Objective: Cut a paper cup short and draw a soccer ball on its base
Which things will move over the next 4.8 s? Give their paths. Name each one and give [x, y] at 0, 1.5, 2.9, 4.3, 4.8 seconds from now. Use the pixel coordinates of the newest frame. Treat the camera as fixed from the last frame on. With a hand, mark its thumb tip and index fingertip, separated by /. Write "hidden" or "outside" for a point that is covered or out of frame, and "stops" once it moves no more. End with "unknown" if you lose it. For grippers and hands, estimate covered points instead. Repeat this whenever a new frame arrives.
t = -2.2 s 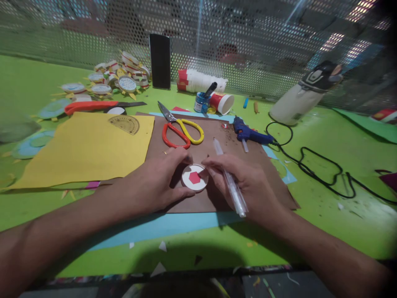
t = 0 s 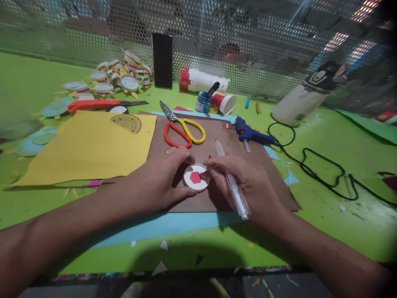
clear silver pen: [233, 182] [233, 182] [223, 193] [232, 181] [231, 183]
right hand: [213, 172]/[204, 168] [213, 172]/[203, 166] [205, 188]/[194, 186] [214, 173]/[204, 166] [213, 174]/[202, 169]

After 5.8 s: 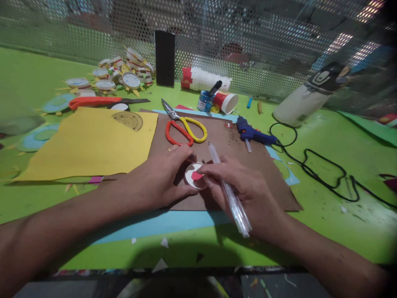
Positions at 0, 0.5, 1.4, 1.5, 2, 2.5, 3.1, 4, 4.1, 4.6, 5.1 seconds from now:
clear silver pen: [229, 191] [232, 189] [247, 169] [245, 168] [238, 169] [238, 170] [243, 168] [244, 183] stops
right hand: [211, 180]/[197, 175] [211, 180]/[201, 175] [225, 163]/[217, 154] [225, 161]/[217, 152] [221, 164]/[214, 156] [221, 165]/[214, 159] [225, 159]/[216, 151] [216, 174]/[212, 180] stops

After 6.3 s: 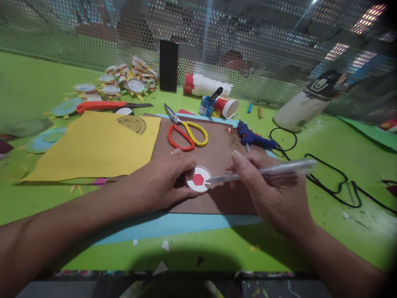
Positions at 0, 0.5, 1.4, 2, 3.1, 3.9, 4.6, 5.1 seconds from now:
clear silver pen: [261, 172] [256, 173] [256, 173] [256, 173] [245, 177] [231, 186] [229, 190] [233, 186]
right hand: [231, 158]/[229, 178] [227, 160]/[227, 181] [227, 160]/[227, 182] [227, 160]/[227, 182] [221, 172]/[211, 163] [215, 180]/[202, 176] [215, 181]/[202, 179] [216, 178]/[204, 174]

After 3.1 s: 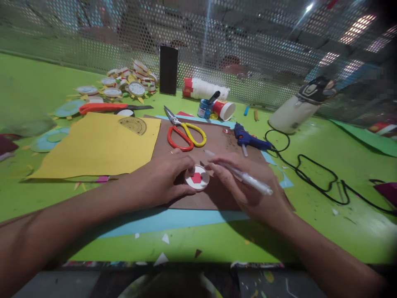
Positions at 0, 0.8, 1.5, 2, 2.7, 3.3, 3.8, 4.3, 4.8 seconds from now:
clear silver pen: [239, 174] [227, 183] [225, 186] [229, 182] [230, 184] [226, 187] [233, 187] [242, 173] [235, 177]
left hand: [199, 189]/[198, 176] [198, 189]/[194, 177] [198, 188]/[193, 179] [197, 187]/[194, 176] [196, 187]/[192, 176] [198, 188]/[195, 176] [197, 188]/[192, 178] [198, 188]/[192, 169] [200, 189]/[196, 159]
right hand: [217, 170]/[208, 161] [213, 177]/[200, 173] [213, 178]/[200, 176] [213, 175]/[202, 171] [215, 176]/[204, 169] [211, 180]/[200, 174] [214, 180]/[203, 171] [222, 168]/[214, 159] [217, 171]/[210, 161]

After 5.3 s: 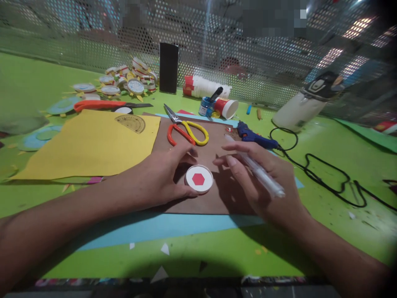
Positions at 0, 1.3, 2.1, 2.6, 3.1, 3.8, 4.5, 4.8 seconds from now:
clear silver pen: [254, 166] [239, 193] [231, 197] [230, 197] [234, 195] [240, 187] [240, 192] [239, 192]
left hand: [202, 192]/[196, 161] [202, 191]/[199, 168] [201, 188]/[197, 167] [200, 187]/[194, 170] [201, 189]/[195, 170] [202, 189]/[191, 173] stops
right hand: [228, 163]/[223, 150] [208, 187]/[197, 180] [204, 195]/[192, 185] [204, 196]/[191, 185] [209, 191]/[195, 178] [221, 180]/[207, 170] [220, 182]/[206, 172] [219, 182]/[205, 173]

